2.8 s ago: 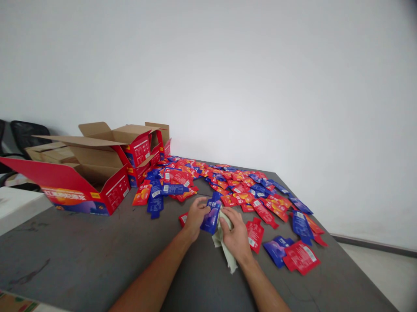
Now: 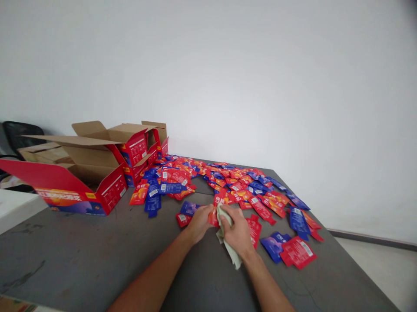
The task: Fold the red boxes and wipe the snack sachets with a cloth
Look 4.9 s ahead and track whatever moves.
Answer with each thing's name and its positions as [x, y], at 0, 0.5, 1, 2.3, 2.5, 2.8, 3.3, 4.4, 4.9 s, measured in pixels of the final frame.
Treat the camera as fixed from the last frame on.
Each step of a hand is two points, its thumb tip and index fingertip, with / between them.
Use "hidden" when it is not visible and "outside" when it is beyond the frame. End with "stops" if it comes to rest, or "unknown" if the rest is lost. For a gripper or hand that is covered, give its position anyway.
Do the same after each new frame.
pale green cloth: [226, 237] [231, 236] [228, 237] [228, 243] [226, 242] [229, 241] [251, 248] [226, 238] [229, 238]
blue snack sachet: [190, 209] [190, 209] [190, 209] [190, 209] [190, 209] [190, 209] [206, 214] hidden hidden
red snack sachet: [214, 217] [222, 223] [219, 205] [214, 221] [213, 209] [210, 204] [199, 208] [183, 208] [183, 208]
red snack sachet: [254, 230] [254, 230] [254, 230] [254, 230] [254, 230] [254, 230] [244, 229] [214, 216] [217, 221]
red snack sachet: [184, 220] [184, 220] [184, 220] [184, 220] [184, 220] [184, 220] [181, 219] [175, 217] [175, 217]
left hand: [215, 204]/[219, 210] [218, 207]/[227, 209] [212, 203]/[219, 204] [211, 199]/[223, 204] [210, 201]/[218, 207] [214, 204]/[216, 198] [205, 214]/[209, 209] [216, 211]/[218, 208] [211, 200]/[224, 203]
right hand: [223, 216]/[221, 206] [229, 211]/[227, 202] [214, 228]/[204, 222] [223, 216]/[216, 207] [211, 229]/[200, 227] [227, 215]/[221, 207] [249, 219]/[246, 220] [222, 215]/[219, 209] [225, 213]/[222, 204]

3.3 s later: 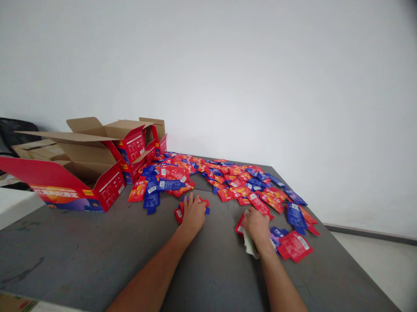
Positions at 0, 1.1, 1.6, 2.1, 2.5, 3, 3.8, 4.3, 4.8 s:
pale green cloth: [250, 243] [224, 233] [228, 233] [223, 232] [218, 232] [226, 234] [219, 242] [221, 240] [223, 242]
red snack sachet: [197, 205] [181, 204] [181, 204] [181, 204] [181, 204] [181, 204] [181, 204] [181, 204] hidden
red snack sachet: [242, 224] [212, 212] [215, 217] [208, 208] [210, 208] [213, 215] [210, 203] [190, 200] [178, 201]
red snack sachet: [180, 215] [173, 214] [173, 214] [173, 214] [173, 214] [173, 214] [173, 214] [173, 214] [167, 213]
left hand: [204, 210]/[208, 205] [215, 207]/[217, 204] [210, 197]/[222, 199] [209, 204]/[209, 196] [213, 204]/[209, 196] [210, 196]/[221, 197] [208, 202]/[214, 192] [195, 205]/[203, 198] [193, 207]/[198, 198]
right hand: [247, 215]/[245, 216] [221, 211]/[218, 205] [224, 210]/[220, 201] [222, 211]/[217, 203] [216, 213]/[213, 204] [224, 209]/[220, 200] [209, 223]/[199, 217] [213, 219]/[207, 212] [218, 217]/[212, 211]

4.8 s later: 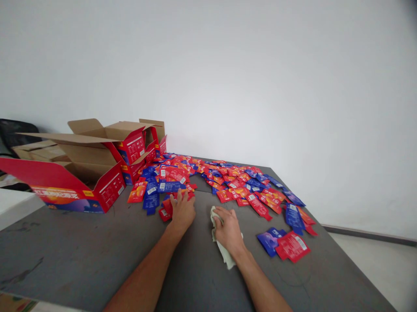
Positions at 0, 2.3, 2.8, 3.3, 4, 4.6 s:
pale green cloth: [221, 242] [269, 242] [242, 240] [236, 224] [215, 227] [217, 228]
red snack sachet: [294, 245] [251, 231] [226, 227] [218, 216] [217, 198] [218, 198]
blue snack sachet: [268, 243] [242, 251] [214, 245] [211, 236] stops
blue snack sachet: [294, 218] [253, 208] [227, 206] [215, 197] stops
left hand: [192, 208]/[197, 199] [260, 245]/[251, 221] [233, 239]/[228, 222] [217, 214]/[216, 213] [211, 215]/[215, 193] [210, 216]/[214, 193]
right hand: [217, 217]/[211, 211] [261, 217]/[260, 217] [235, 223]/[241, 214] [235, 210]/[235, 200] [213, 212]/[208, 200] [215, 215]/[213, 198]

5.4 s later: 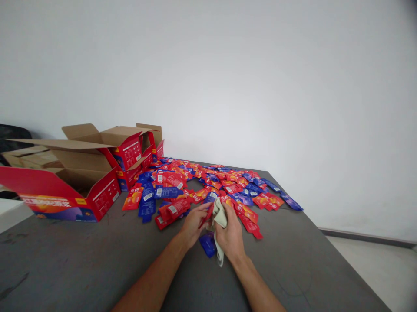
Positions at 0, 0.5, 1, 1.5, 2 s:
pale green cloth: [219, 225] [219, 222] [208, 232] [230, 233] [235, 230]
red snack sachet: [210, 214] [206, 215] [210, 206] [183, 200] [178, 205]
blue snack sachet: [208, 244] [208, 244] [208, 244] [208, 244] [221, 239]
left hand: [210, 214]/[213, 204] [207, 203]/[213, 203] [206, 204]/[213, 203] [190, 207]/[191, 196] [224, 253]/[226, 238]
right hand: [219, 220]/[221, 203] [222, 220]/[216, 205] [211, 232]/[195, 217] [230, 221]/[223, 207] [235, 219]/[232, 205]

